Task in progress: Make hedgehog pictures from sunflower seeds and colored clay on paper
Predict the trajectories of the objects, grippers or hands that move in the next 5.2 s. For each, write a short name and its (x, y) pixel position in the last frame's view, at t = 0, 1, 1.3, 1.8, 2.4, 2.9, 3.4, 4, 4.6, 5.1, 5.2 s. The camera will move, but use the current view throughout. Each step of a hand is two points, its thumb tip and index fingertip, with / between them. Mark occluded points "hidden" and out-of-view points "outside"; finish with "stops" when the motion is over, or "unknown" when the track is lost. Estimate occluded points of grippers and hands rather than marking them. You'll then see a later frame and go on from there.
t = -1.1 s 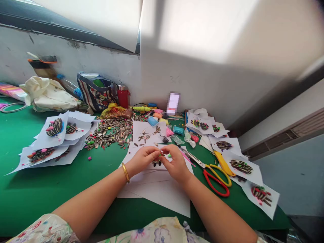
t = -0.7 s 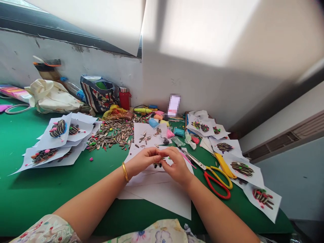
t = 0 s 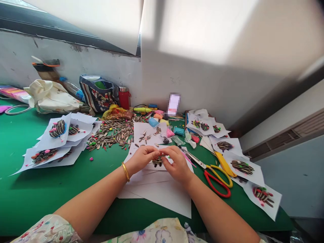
left hand: (161, 154)/(160, 157) (161, 151)/(159, 157) (162, 153)/(159, 154) (161, 151)/(160, 153) (162, 155)/(159, 163) (152, 146)/(153, 150) (152, 147)/(152, 152) (152, 147)/(152, 153) (152, 147)/(153, 152) (152, 145)/(154, 150) (152, 145)/(154, 149)
right hand: (164, 157)/(159, 152) (166, 156)/(159, 150) (165, 156)/(159, 150) (166, 155)/(160, 149) (161, 157)/(159, 156) (164, 158)/(163, 157) (162, 158)/(161, 157) (163, 158)/(162, 159) (167, 152)/(165, 153) (168, 130)/(172, 132) (167, 131)/(171, 132)

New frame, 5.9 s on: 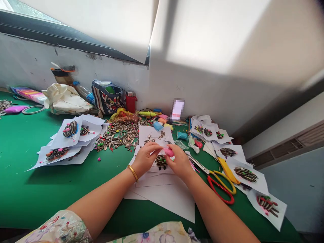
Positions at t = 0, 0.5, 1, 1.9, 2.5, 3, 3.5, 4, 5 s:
pink clay packet: (169, 152) (168, 155) (170, 157) (171, 159) (173, 157) (181, 147) (178, 148) hidden hidden
left hand: (160, 150)/(164, 150) (164, 155)/(167, 152) (163, 156)/(164, 156) (164, 156)/(160, 162) (163, 150)/(163, 154) (159, 144)/(158, 143) (162, 149)/(162, 145) (162, 149)/(163, 149) (163, 150)/(162, 153)
right hand: (166, 155)/(165, 146) (167, 155)/(166, 157) (167, 156)/(169, 162) (167, 160)/(172, 167) (166, 158)/(170, 163) (179, 148)/(178, 145) (177, 147)/(177, 141) (169, 155)/(165, 149) (169, 156)/(164, 150)

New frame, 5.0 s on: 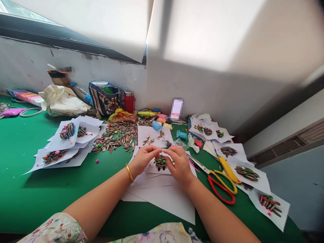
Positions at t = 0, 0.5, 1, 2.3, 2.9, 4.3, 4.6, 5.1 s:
left hand: (162, 150)/(161, 154) (163, 154)/(162, 154) (164, 156)/(163, 153) (163, 152)/(163, 150) (164, 153)/(163, 152) (156, 150)/(156, 148) (155, 156)/(155, 158) (155, 157)/(155, 159)

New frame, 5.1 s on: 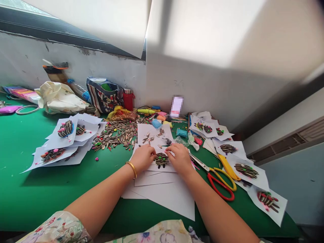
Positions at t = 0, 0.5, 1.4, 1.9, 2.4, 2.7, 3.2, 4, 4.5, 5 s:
pale green clay in clear wrapper: (191, 138) (191, 138) (191, 138) (191, 138) (191, 138) (191, 138) (186, 132) (169, 151) (167, 148) (166, 147)
left hand: (154, 155)/(155, 157) (153, 154)/(154, 156) (153, 154)/(153, 156) (153, 153)/(154, 156) (153, 152)/(153, 154) (153, 151)/(154, 154) (155, 148)/(155, 150) (164, 152)/(163, 149) (163, 149)/(159, 148) (162, 149)/(159, 147)
right hand: (167, 151)/(166, 152) (169, 155)/(168, 156) (167, 156)/(166, 156) (188, 143)/(187, 144) (198, 147)/(195, 143) (196, 141)/(195, 138) (190, 135)/(189, 133) (167, 156)/(168, 150) (170, 154)/(168, 147) (172, 153)/(168, 148)

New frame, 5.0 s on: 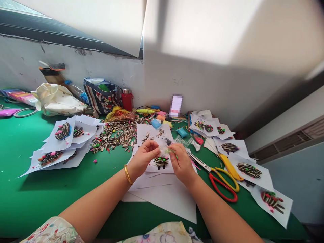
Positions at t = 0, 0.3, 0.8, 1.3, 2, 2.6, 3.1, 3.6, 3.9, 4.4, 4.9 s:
pale green clay in clear wrapper: (165, 149) (165, 151) (167, 153) (164, 154) (162, 155) (165, 157) (165, 152) stops
left hand: (161, 150)/(158, 148) (159, 151)/(163, 151) (163, 152)/(163, 150) (163, 158)/(161, 152) (164, 154)/(161, 152) (166, 154)/(163, 158) (159, 147)/(159, 153) (166, 156)/(169, 162) (161, 150)/(165, 149) (164, 153)/(168, 154) (160, 150)/(163, 153)
right hand: (172, 154)/(168, 149) (171, 153)/(167, 149) (168, 155)/(166, 151) (167, 156)/(164, 151) (167, 157)/(163, 154) (165, 158)/(165, 159) (170, 154)/(170, 154) (171, 152)/(170, 154) (164, 159)/(169, 153) (168, 155)/(169, 154) (164, 160)/(167, 152)

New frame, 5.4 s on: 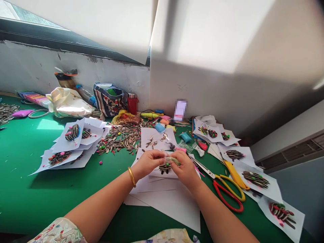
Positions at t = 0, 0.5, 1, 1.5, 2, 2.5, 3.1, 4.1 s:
left hand: (169, 161)/(168, 160) (167, 161)/(163, 163) (165, 158)/(164, 159) (164, 156)/(163, 156) (165, 158)/(164, 161) (165, 157)/(165, 161) (165, 156)/(167, 156) (166, 155)/(165, 154)

